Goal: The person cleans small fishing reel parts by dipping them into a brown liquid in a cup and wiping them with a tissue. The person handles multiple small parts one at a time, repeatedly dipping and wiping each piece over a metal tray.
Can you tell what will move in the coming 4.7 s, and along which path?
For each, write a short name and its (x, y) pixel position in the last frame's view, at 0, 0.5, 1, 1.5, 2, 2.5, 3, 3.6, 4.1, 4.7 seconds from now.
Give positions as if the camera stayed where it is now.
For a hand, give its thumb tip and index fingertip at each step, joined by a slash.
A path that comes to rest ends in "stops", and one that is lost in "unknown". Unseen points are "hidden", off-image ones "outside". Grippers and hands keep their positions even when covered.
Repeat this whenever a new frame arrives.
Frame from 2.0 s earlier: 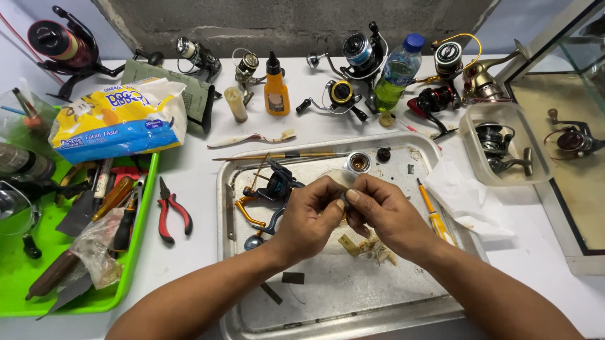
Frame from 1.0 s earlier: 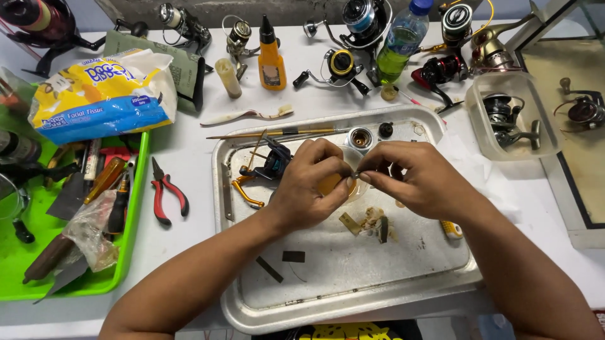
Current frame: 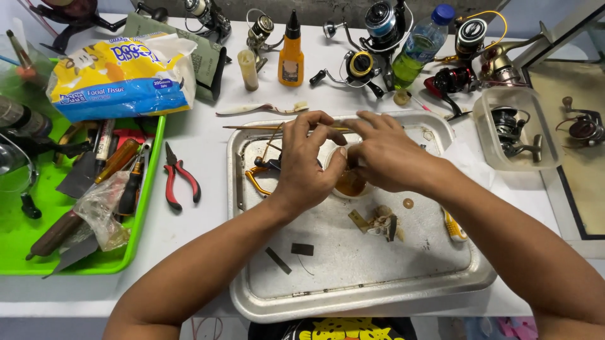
small grey metal washer: (359, 160) (353, 155) (359, 161) (355, 156) (352, 150) (349, 145) (355, 150) (356, 151) (373, 172) (380, 179)
crumpled stained tissue: (382, 223) (382, 223) (382, 223) (382, 223) (382, 223) (382, 223) (382, 223) (382, 223) (400, 192) (390, 172)
dark sandpaper strip: (392, 228) (392, 228) (392, 228) (392, 228) (392, 228) (392, 228) (392, 228) (390, 254) (374, 253) (374, 253)
left hand: (343, 152)/(340, 145) (348, 157)/(347, 159) (356, 158)/(349, 162) (354, 152)/(340, 155) (350, 155)/(341, 154) (347, 147)/(343, 151) (350, 150)/(346, 154) (352, 152)/(350, 149) (368, 170)/(365, 170) (377, 177)/(380, 172)
right hand: (358, 173)/(353, 166) (376, 159)/(380, 159) (362, 167)/(365, 159) (356, 174)/(352, 167) (354, 173)/(354, 162) (354, 166)/(365, 164) (386, 192)/(389, 184) (396, 235)/(394, 227) (411, 189)/(404, 186) (407, 174)/(405, 170)

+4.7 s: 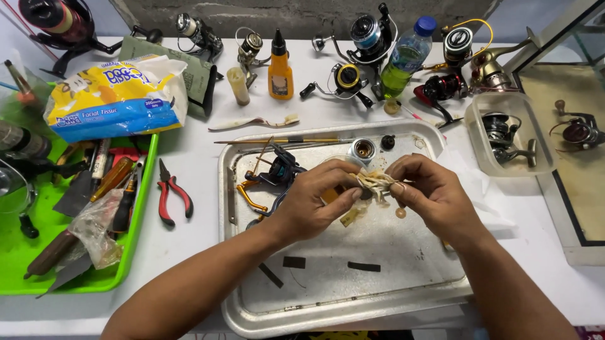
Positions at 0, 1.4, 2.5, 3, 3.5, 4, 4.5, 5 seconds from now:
crumpled stained tissue: (376, 185) (385, 190) (378, 207) (380, 206) (378, 203) (375, 193) (370, 198) (365, 206)
left hand: (361, 191)/(365, 186) (365, 209)/(366, 192) (372, 218)/(363, 207) (368, 212)/(362, 209) (364, 209)/(362, 195) (366, 200)/(363, 187) (363, 199)/(361, 198) (358, 193)/(361, 195)
right hand: (394, 187)/(392, 182) (383, 184)/(376, 187) (377, 195)/(374, 207) (378, 196)/(371, 207) (383, 188)/(369, 195) (375, 201)/(354, 168) (367, 202)/(364, 215) (375, 199)/(365, 219)

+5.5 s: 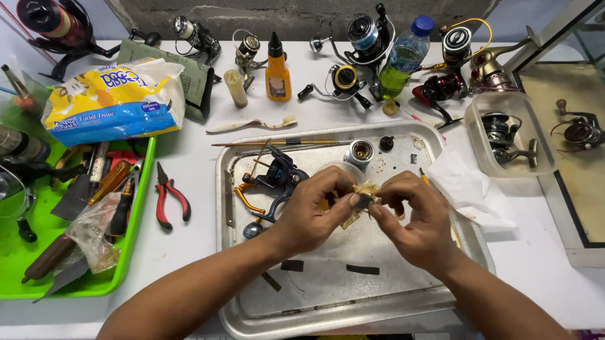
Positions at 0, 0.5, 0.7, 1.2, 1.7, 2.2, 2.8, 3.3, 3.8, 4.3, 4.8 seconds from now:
small grey metal washer: (363, 201) (386, 176) (388, 176) (380, 208) hidden hidden hidden hidden hidden hidden (372, 204)
crumpled stained tissue: (362, 201) (360, 203) (375, 235) (365, 189) (374, 197) (353, 213) (370, 203) (374, 212) (367, 206) (367, 199) (365, 189)
left hand: (358, 195)/(356, 196) (354, 195)/(348, 189) (374, 229)/(374, 211) (355, 190)/(349, 179) (365, 212)/(375, 203) (349, 201)/(349, 192) (364, 210)/(368, 201) (365, 212)/(366, 208) (358, 209)/(363, 199) (360, 204)/(361, 190) (360, 202)/(359, 180)
right hand: (371, 205)/(378, 195) (392, 178)/(387, 179) (394, 176)/(388, 184) (382, 207)/(382, 216) (379, 200)/(382, 200) (356, 225)/(361, 200) (362, 217)/(378, 234) (360, 224)/(378, 235) (380, 200)/(375, 199) (382, 200)/(384, 194) (383, 201)/(379, 203)

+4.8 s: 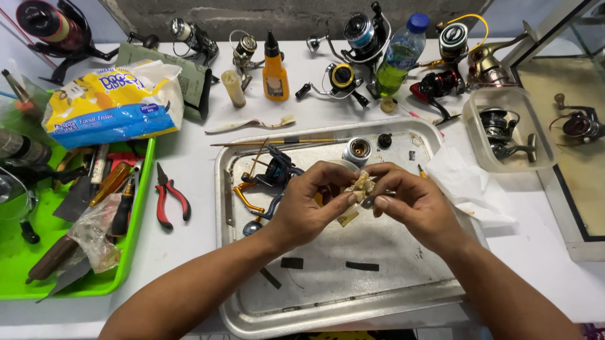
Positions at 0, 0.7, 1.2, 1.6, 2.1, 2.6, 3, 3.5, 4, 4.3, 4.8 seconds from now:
small grey metal washer: (369, 202) (382, 202) (357, 186) (339, 167) (348, 182) (342, 182) (338, 183) (321, 165) (326, 169) (325, 170) (335, 178)
crumpled stained tissue: (362, 187) (396, 224) (396, 224) (391, 218) (394, 189) (347, 185) (395, 169) (399, 209) (380, 246) stops
yellowish sandpaper piece: (348, 217) (348, 217) (348, 217) (348, 217) (348, 217) (348, 217) (348, 217) (348, 217) (348, 217) (347, 226) (374, 199)
left hand: (356, 199)/(355, 178) (368, 212)/(364, 194) (354, 192)/(350, 186) (334, 169)/(333, 174) (342, 186)/(342, 187) (343, 192)/(344, 191) (331, 183)/(327, 188) (315, 167)/(312, 176) (325, 171)/(319, 181) (326, 173)/(320, 182) (331, 179)/(329, 185)
right hand: (379, 199)/(376, 200) (387, 201)/(388, 205) (364, 187)/(362, 189) (394, 221)/(409, 218) (401, 205)/(414, 200) (348, 191)/(351, 193) (409, 150)/(398, 169) (399, 184)/(405, 209) (354, 230)/(355, 221) (352, 229)/(349, 227) (378, 207)/(377, 198)

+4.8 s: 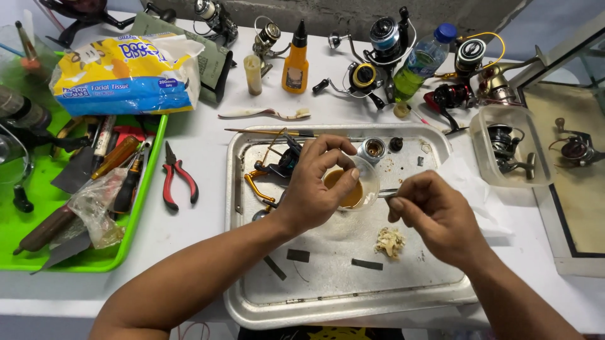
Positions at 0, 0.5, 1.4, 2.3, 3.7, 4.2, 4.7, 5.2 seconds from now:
small grey metal washer: (359, 171) (364, 180) (369, 185) (373, 184) (369, 206) (357, 178) (365, 198) (355, 178)
yellowish sandpaper piece: (390, 195) (367, 182) (375, 189) (390, 192) (368, 188) (378, 180) (363, 183) hidden
left hand: (356, 172)/(352, 178) (361, 181)/(359, 184) (363, 186)/(360, 190) (370, 187)/(361, 190) (366, 208)/(365, 205) (350, 185)/(346, 184) (362, 202)/(358, 198) (348, 183)/(343, 182)
right hand: (395, 204)/(395, 195) (369, 177)/(365, 186) (375, 189)/(366, 191) (395, 196)/(397, 195) (369, 194)/(369, 214) (382, 183)/(369, 173) (366, 193)/(363, 205) (379, 182)/(366, 182)

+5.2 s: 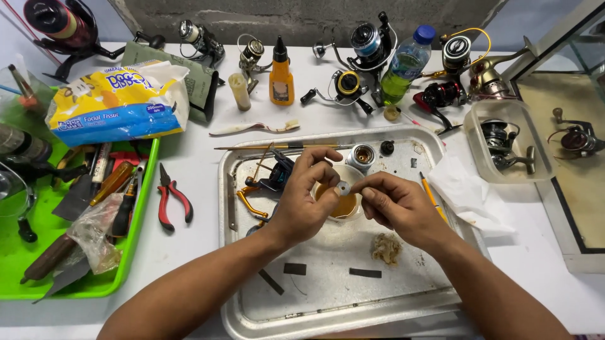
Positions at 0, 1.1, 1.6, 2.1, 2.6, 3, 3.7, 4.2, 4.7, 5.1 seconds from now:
small grey metal washer: (342, 189) (353, 198) (354, 196) (356, 200) (355, 200) (352, 195) (358, 198) (356, 204) (359, 193) (359, 194)
left hand: (335, 195)/(331, 194) (345, 206)/(343, 205) (346, 204)/(343, 203) (352, 205)/(349, 203) (349, 204)/(346, 203) (344, 202)/(340, 199) (359, 208)/(353, 203) (353, 215)/(350, 213) (355, 200)/(355, 198) (355, 197)/(353, 196)
right hand: (369, 191)/(355, 192) (356, 204)/(361, 196) (365, 200)/(368, 192) (360, 197)/(356, 210) (366, 200)/(355, 209) (360, 202)/(360, 184) (362, 190)/(357, 210) (363, 195)/(364, 209) (362, 195)/(361, 216) (371, 193)/(371, 206)

